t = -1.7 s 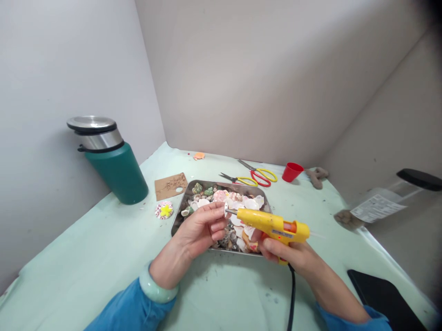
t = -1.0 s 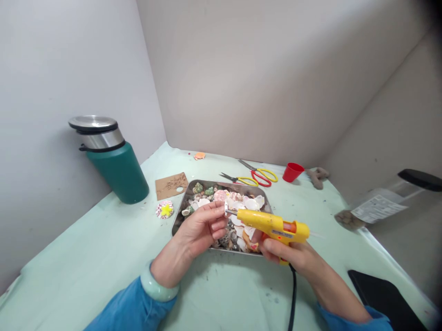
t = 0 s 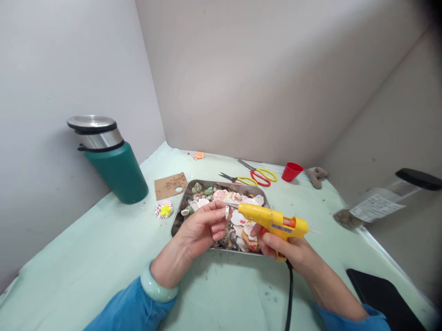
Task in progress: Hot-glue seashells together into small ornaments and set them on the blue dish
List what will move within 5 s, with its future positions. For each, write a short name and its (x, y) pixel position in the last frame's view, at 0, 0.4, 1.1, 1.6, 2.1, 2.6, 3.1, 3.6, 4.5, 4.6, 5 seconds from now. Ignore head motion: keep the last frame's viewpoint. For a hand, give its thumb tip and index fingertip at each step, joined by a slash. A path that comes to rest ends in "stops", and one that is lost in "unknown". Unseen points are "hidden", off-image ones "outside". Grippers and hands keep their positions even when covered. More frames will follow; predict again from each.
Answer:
yellow hot glue gun: (276, 222) (273, 223) (273, 225) (273, 226) (274, 225) (275, 222) (273, 224) (275, 223) (264, 222) (260, 222) (245, 237)
small flat white shell: (227, 211) (226, 208) (227, 207) (227, 208) (228, 210) (228, 210) (228, 213) (226, 208) (219, 200) (215, 198) (215, 199)
left hand: (230, 213)/(223, 210) (229, 211)/(222, 208) (229, 213)/(224, 208) (230, 211)/(223, 207) (230, 215)/(224, 212) (230, 212)/(225, 210) (231, 215)/(222, 213) (230, 211)/(221, 210) (222, 204)/(217, 205) (218, 200)/(214, 201) (218, 202)/(212, 202)
right hand: (261, 235)/(253, 237) (260, 236)/(253, 238) (260, 239)/(253, 242) (259, 241)/(254, 243) (259, 239)/(253, 241) (262, 233)/(254, 235) (258, 237)/(252, 239) (259, 234)/(252, 236) (252, 230)/(247, 227) (249, 231)/(245, 227) (250, 241)/(250, 227)

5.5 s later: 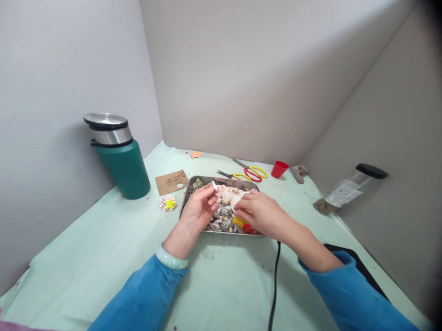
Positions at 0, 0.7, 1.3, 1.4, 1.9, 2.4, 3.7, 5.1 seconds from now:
yellow hot glue gun: (243, 223) (251, 213) stops
small flat white shell: (214, 186) (215, 184) (226, 189) (226, 190) (225, 186) (228, 193) (232, 191) hidden
round gray-white spiral shell: hidden hidden (246, 184) (245, 186) (238, 191) (233, 193) (232, 191) (233, 197)
left hand: (218, 187)/(214, 190) (218, 186)/(214, 188) (228, 187)/(223, 191) (227, 187)/(222, 191) (223, 190)/(223, 190) (224, 194)/(229, 194) (237, 195)/(234, 186) (235, 203)/(235, 194)
right hand: (236, 211)/(238, 214) (231, 201)/(227, 198) (254, 183)/(243, 181) (252, 182)/(243, 185) (240, 182)/(236, 194) (235, 185)/(233, 197) (239, 187)/(228, 187) (242, 192)/(241, 200)

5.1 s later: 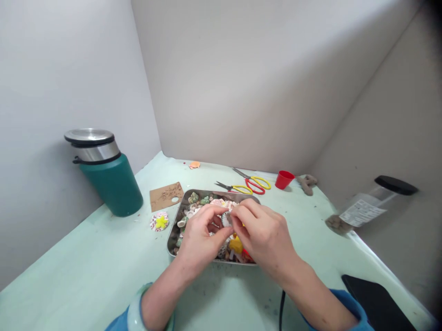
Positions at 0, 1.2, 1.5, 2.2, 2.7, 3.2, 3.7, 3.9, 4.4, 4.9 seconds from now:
left hand: (230, 226)/(230, 214) (228, 215)/(226, 214) (231, 216)/(227, 216) (231, 217)/(228, 216) (228, 216)/(225, 216) (224, 212)/(220, 210) (227, 214)/(224, 209) (227, 213)/(224, 211) (227, 213)/(223, 213) (226, 212)/(220, 215)
right hand: (238, 214)/(236, 222) (234, 219)/(235, 224) (233, 219)/(237, 226) (237, 218)/(238, 225) (235, 219)/(236, 225) (227, 221)/(228, 216) (229, 222)/(228, 214) (227, 223)/(225, 214) (229, 223)/(225, 217) (230, 222)/(222, 209)

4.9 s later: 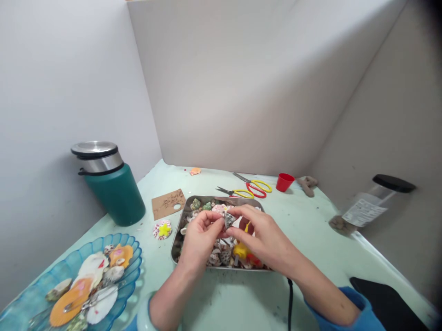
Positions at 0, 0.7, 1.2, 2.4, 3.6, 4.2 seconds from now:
round steel bottle lid with black rim: (95, 148) (95, 148) (95, 148) (95, 148) hidden outside
left hand: (229, 218)/(222, 221) (229, 224)/(224, 221) (227, 221)/(222, 221) (218, 225)/(224, 222) unknown
right hand: (233, 228)/(225, 215) (235, 230)/(223, 216) (234, 229)/(224, 215) (232, 231)/(226, 224) (238, 226)/(234, 226) (238, 229)/(232, 230)

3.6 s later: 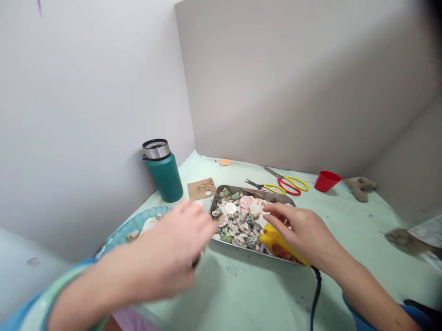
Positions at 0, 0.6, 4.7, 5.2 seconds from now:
right hand: (268, 215)/(264, 215) (267, 218)/(261, 218) (275, 213)/(271, 214) (282, 211)/(276, 212)

